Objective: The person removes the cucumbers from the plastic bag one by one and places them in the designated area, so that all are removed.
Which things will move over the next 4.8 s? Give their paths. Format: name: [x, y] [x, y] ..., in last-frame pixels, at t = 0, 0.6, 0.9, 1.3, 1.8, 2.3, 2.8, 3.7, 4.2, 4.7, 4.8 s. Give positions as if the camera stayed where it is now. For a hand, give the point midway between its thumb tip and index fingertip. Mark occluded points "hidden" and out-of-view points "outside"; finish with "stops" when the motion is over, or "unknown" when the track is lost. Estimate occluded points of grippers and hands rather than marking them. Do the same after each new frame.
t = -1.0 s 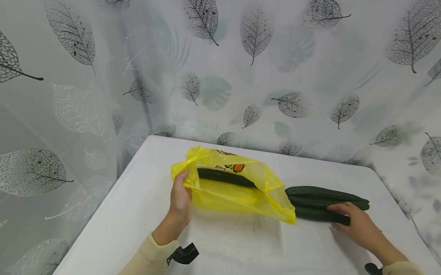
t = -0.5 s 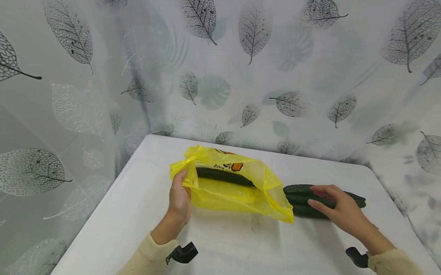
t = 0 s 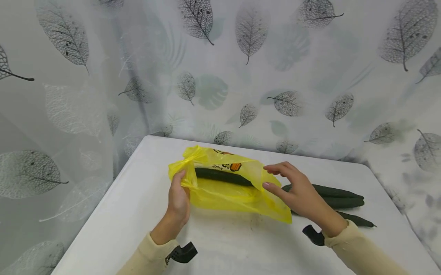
dark green cucumber: [225, 176] [225, 176] [225, 176] [225, 176] [216, 175] [218, 174] [219, 178] [223, 189] [223, 193] [227, 192] [228, 192]
right hand: [266, 178] [229, 158] [222, 161] [214, 172] [216, 177] [220, 179] [221, 181] [223, 188] [225, 195] [230, 194] [231, 194]

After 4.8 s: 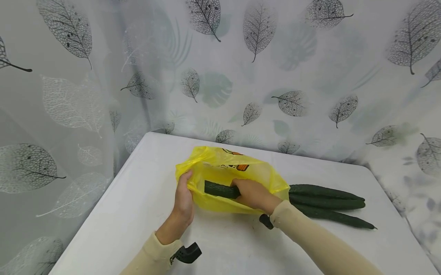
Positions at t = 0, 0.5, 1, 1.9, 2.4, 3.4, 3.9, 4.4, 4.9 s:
dark green cucumber: [232, 192] [238, 188] [240, 186] [240, 184] [242, 186] [249, 158] [279, 142] [332, 134] [323, 190]
right hand: [235, 194] [240, 191] [245, 189] [248, 187] [250, 188] [244, 170] [272, 153] [317, 155] [328, 196]

